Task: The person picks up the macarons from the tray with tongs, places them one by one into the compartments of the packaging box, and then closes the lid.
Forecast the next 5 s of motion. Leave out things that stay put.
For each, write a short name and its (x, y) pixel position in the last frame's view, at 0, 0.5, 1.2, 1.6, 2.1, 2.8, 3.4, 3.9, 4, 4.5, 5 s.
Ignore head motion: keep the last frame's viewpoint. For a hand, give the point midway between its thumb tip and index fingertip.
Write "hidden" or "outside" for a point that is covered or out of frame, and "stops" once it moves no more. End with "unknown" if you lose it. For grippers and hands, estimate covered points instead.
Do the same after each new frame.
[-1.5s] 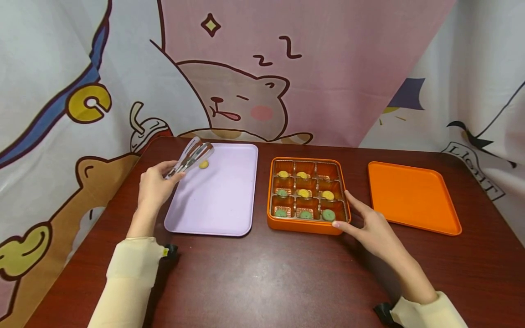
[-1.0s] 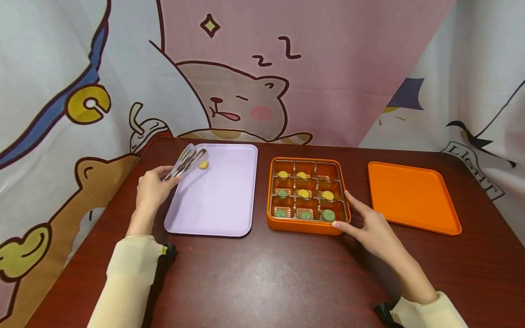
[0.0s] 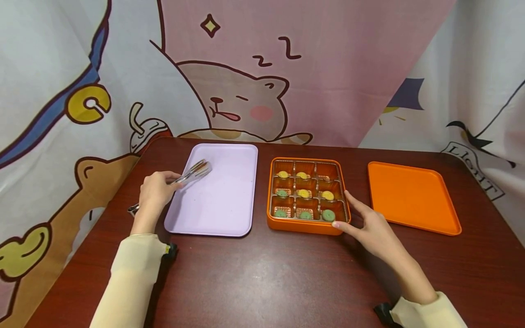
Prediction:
metal tongs: (172, 184) (175, 182) (192, 173) (216, 167) (258, 166) (289, 171) (293, 173) (286, 172) (283, 171) (267, 170) (228, 174)
yellow macaron: (202, 166) (204, 165) (221, 158) (246, 155) (290, 155) (323, 165) (328, 169) (326, 178) stops
left hand: (185, 181) (186, 179) (202, 171) (227, 165) (268, 164) (302, 169) (306, 171) (300, 170) (298, 169) (280, 167) (241, 170)

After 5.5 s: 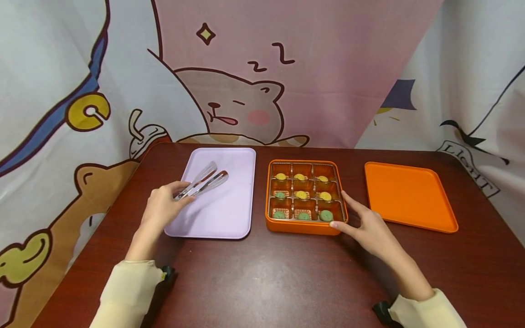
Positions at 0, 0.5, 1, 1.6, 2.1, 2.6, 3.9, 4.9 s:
metal tongs: (185, 194) (178, 206) (177, 207) stops
orange square lid: (409, 196) (409, 196) (409, 196) (409, 196) (409, 196) (409, 195) (370, 180) (315, 180)
left hand: (196, 191) (187, 204) (187, 200) (260, 187) (380, 210) (403, 215) (334, 186) (276, 165)
right hand: (343, 206) (344, 207) (343, 206) (372, 208) (439, 203) (459, 214) unknown

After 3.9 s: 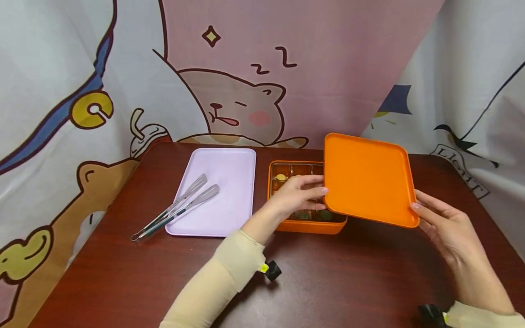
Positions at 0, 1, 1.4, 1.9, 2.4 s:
orange square lid: (369, 179) (316, 179) (306, 183) (307, 188) (307, 192)
left hand: (334, 185) (278, 165) (278, 177) (280, 185) (279, 190)

